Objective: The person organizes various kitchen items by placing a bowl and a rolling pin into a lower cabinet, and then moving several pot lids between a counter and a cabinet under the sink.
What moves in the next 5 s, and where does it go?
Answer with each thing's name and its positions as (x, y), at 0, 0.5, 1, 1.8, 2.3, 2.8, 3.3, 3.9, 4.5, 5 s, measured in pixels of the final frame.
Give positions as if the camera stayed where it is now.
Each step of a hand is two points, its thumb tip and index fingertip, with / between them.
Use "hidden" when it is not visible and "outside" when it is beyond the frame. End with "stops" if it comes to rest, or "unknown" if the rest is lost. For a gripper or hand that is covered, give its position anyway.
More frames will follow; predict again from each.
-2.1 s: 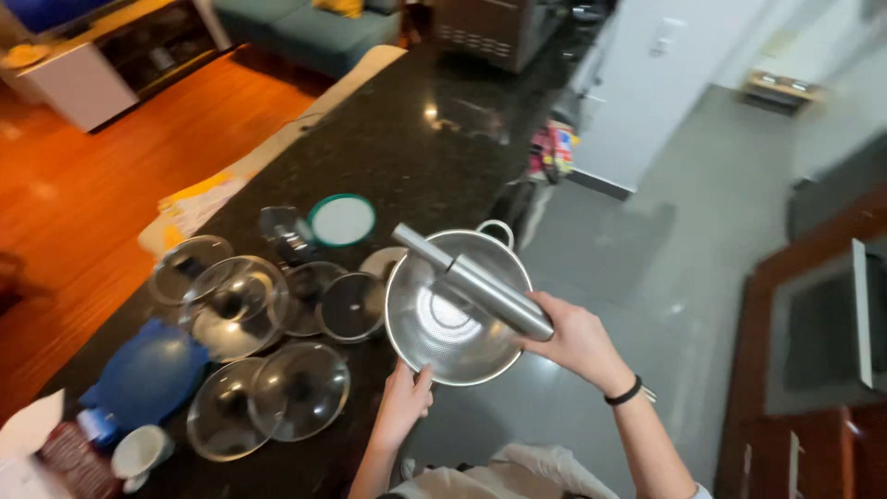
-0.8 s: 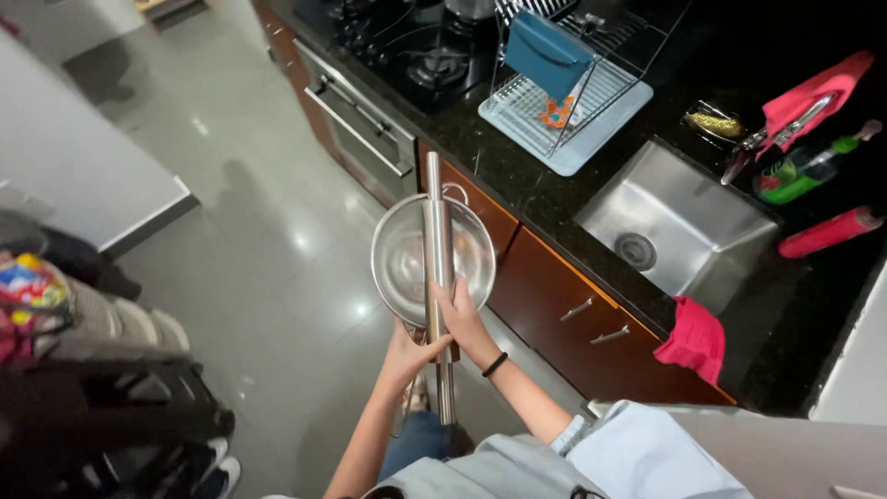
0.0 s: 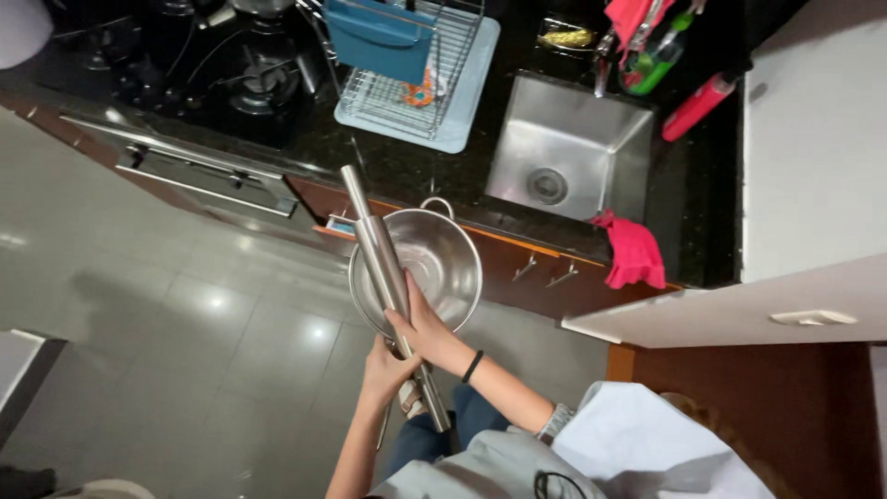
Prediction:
steel mesh strainer bowl: (417, 273) (443, 269) (450, 294) (441, 339) (451, 340) (446, 330) (425, 348) (375, 405) (354, 436) (440, 384)
steel rolling pin: (394, 292) (419, 288) (427, 313) (413, 356) (423, 353) (424, 352) (406, 376) (355, 439) (328, 469) (417, 421)
reddish wooden cabinet door: (585, 294) (585, 294) (582, 280) (592, 329) (609, 344) stops
reddish wooden cabinet door: (506, 266) (506, 266) (506, 266) (506, 266) (506, 266) (506, 266) (485, 263) (445, 286) (421, 284) (421, 284)
left hand: (424, 353)/(397, 342) (449, 335)/(430, 337) (461, 358)/(442, 358) (434, 413)/(416, 408) (442, 412)/(428, 403) (454, 397)/(438, 397) (444, 412)/(429, 409) (397, 482)/(380, 474) outside (454, 472)/(425, 445)
right hand: (388, 311)/(406, 270) (493, 269)/(488, 253) (556, 271)/(554, 265) (581, 367)/(589, 356) (653, 388)/(656, 366) (540, 283)/(550, 264) (527, 284)/(536, 271) (448, 337)/(461, 336) (441, 414)/(437, 436) outside/(456, 489)

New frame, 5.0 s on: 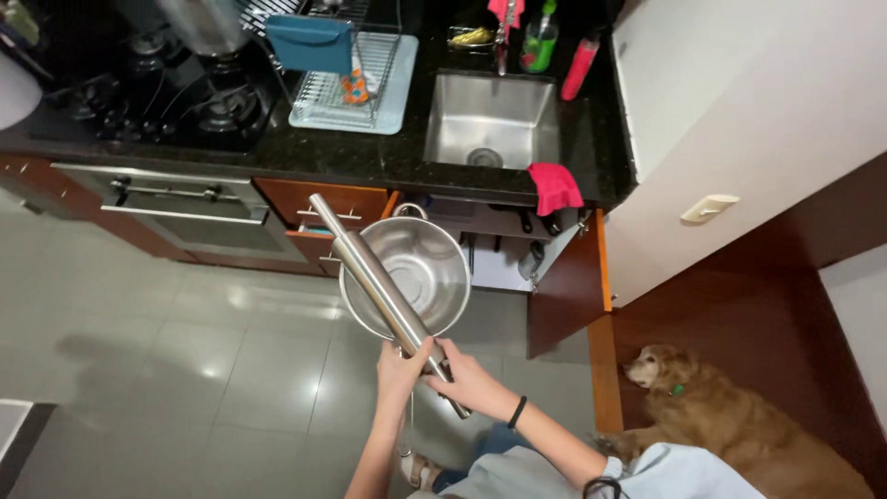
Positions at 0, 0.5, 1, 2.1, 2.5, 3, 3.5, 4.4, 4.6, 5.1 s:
steel mesh strainer bowl: (406, 279) (485, 276) (463, 284) (458, 280) (463, 276) (457, 276) (455, 279) (454, 276) (458, 274) (459, 269)
steel rolling pin: (389, 302) (545, 249) (559, 245) (499, 269) (494, 279) (497, 275) (495, 262) (506, 285) (506, 272) (500, 249)
left hand: (428, 342)/(405, 340) (498, 319)/(475, 324) (466, 327)/(458, 322) (456, 309)/(449, 304) (466, 303)/(463, 301) (466, 301)/(458, 300) (460, 305)/(449, 305) (459, 305)/(465, 302) (463, 301)/(461, 299) (465, 301)/(460, 300)
right hand: (424, 378)/(429, 347) (546, 336)/(548, 325) (559, 330)/(563, 324) (507, 328)/(511, 328) (498, 317)/(501, 317) (500, 304)/(503, 304) (498, 288)/(497, 293) (519, 325)/(522, 316) (518, 306)/(521, 300) (507, 268)/(509, 268)

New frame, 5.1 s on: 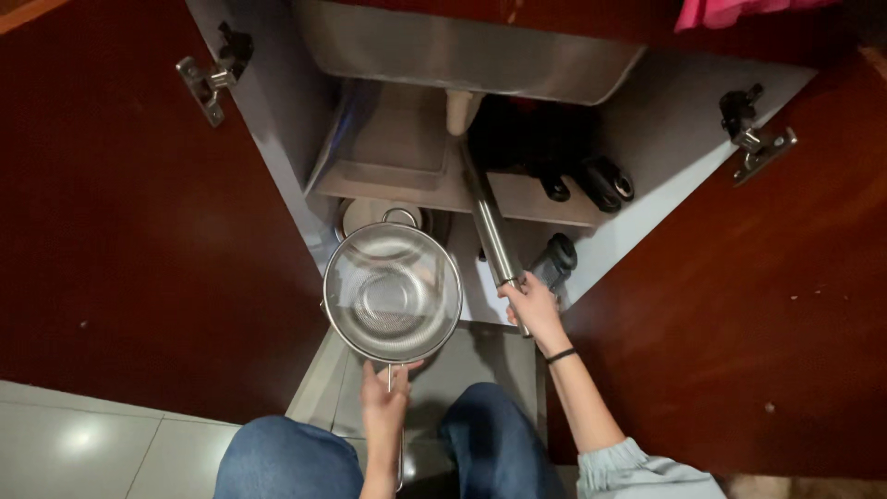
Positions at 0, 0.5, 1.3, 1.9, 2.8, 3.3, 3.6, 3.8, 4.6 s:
steel mesh strainer bowl: (392, 292) (399, 295) (401, 287) (391, 302) (417, 276) (411, 265) (421, 231) (414, 224) (402, 225)
steel rolling pin: (491, 229) (475, 201) (457, 172) (453, 160) (469, 164) stops
left hand: (403, 367)/(394, 366) (409, 364)/(409, 357) (413, 354)/(405, 347) (408, 355)/(414, 352) (440, 341)/(411, 326) (460, 343)/(416, 325) (461, 349)/(419, 328) (458, 356)/(423, 331) (444, 347)/(420, 326)
right hand: (501, 292)/(505, 290) (475, 252)/(478, 250) (453, 210)/(473, 211) (449, 199)/(449, 206) (429, 328)/(432, 342) (435, 314)/(424, 308) (444, 282)/(439, 274) (446, 271)/(433, 259) (430, 251)/(425, 249)

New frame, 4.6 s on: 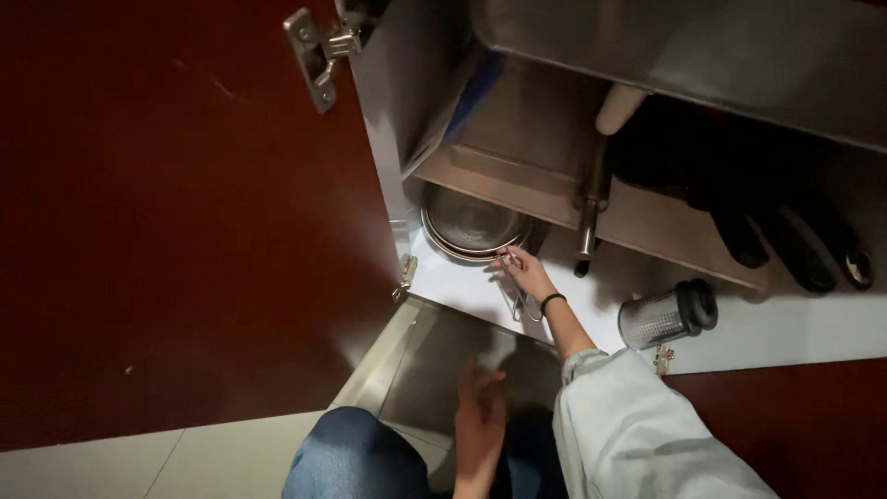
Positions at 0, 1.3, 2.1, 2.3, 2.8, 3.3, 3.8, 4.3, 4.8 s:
steel mesh strainer bowl: (475, 222) (449, 217) (449, 217) (449, 217) (449, 217) (449, 217) hidden hidden hidden
left hand: (494, 397)/(471, 361) (467, 378)/(457, 343) (286, 387)/(275, 345) (290, 439)/(296, 454) unknown
right hand: (502, 257)/(496, 252) (530, 329)/(524, 326) (334, 348)/(352, 358) (297, 420)/(301, 411) unknown

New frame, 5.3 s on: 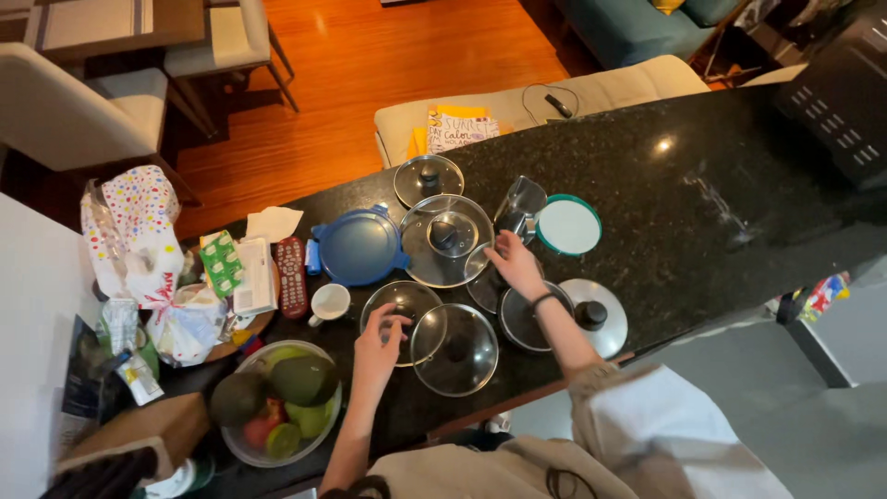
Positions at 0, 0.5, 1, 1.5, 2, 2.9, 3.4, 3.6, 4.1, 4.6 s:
large glass lid with black knob: (446, 240) (443, 234) (466, 229) (451, 287) (358, 304) (404, 322) (480, 361) (519, 389) outside outside
medium glass lid with black knob: (455, 349) (455, 349) (455, 349) (455, 349) (455, 342) (497, 319) (512, 367) (543, 401) outside outside
left hand: (395, 322)/(394, 308) (410, 323)/(406, 304) (405, 325)/(401, 306) (413, 301)/(419, 284) (329, 317)/(327, 301) (362, 319)/(366, 303) (446, 346)/(429, 305) (492, 369)/(473, 315) outside/(659, 497) outside
right hand: (484, 248)/(501, 232) (473, 222)/(480, 219) (496, 201)/(492, 206) (497, 241)/(488, 253) (451, 363)/(442, 334) (501, 316)/(508, 285) (511, 376)/(528, 349) (545, 411)/(568, 390) outside outside

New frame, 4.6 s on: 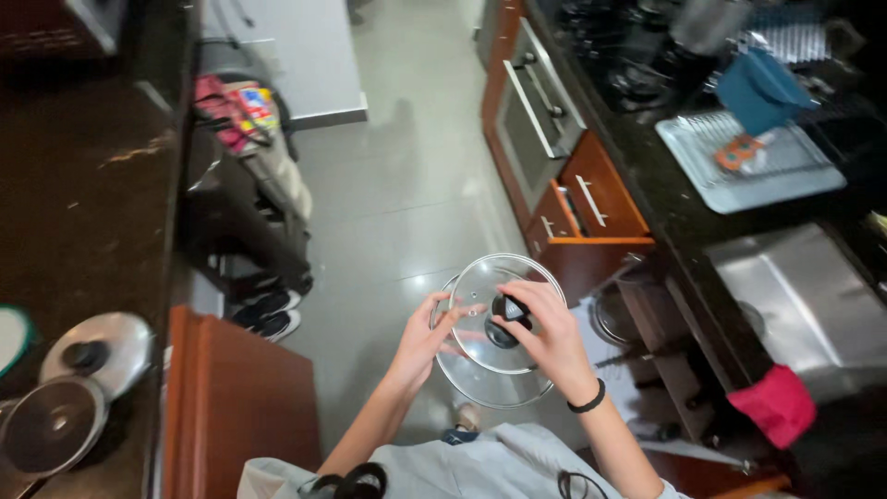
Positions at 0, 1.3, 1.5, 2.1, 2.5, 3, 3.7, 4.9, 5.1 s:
large glass lid with black knob: (495, 340) (637, 303) (622, 300) (592, 310) (618, 307) (630, 293) (640, 287) stops
medium glass lid with black knob: (507, 313) (685, 277) (664, 299) (617, 336) (620, 340) (628, 338) (651, 320) (653, 307) (653, 307)
left hand: (458, 306)/(457, 296) (621, 282)/(620, 279) (608, 286)/(607, 278) (585, 311)/(585, 303) (602, 314)/(610, 308) (625, 303)/(626, 295) (628, 293)/(632, 285) (647, 286)/(646, 275) (646, 288)/(646, 275)
right hand: (494, 318)/(500, 290) (663, 302)/(686, 288) (651, 319)/(671, 310) (617, 347)/(632, 344) (623, 352)/(637, 350) (632, 348)/(644, 347) (661, 324)/(676, 331) (665, 308)/(660, 319) (655, 315)/(662, 319)

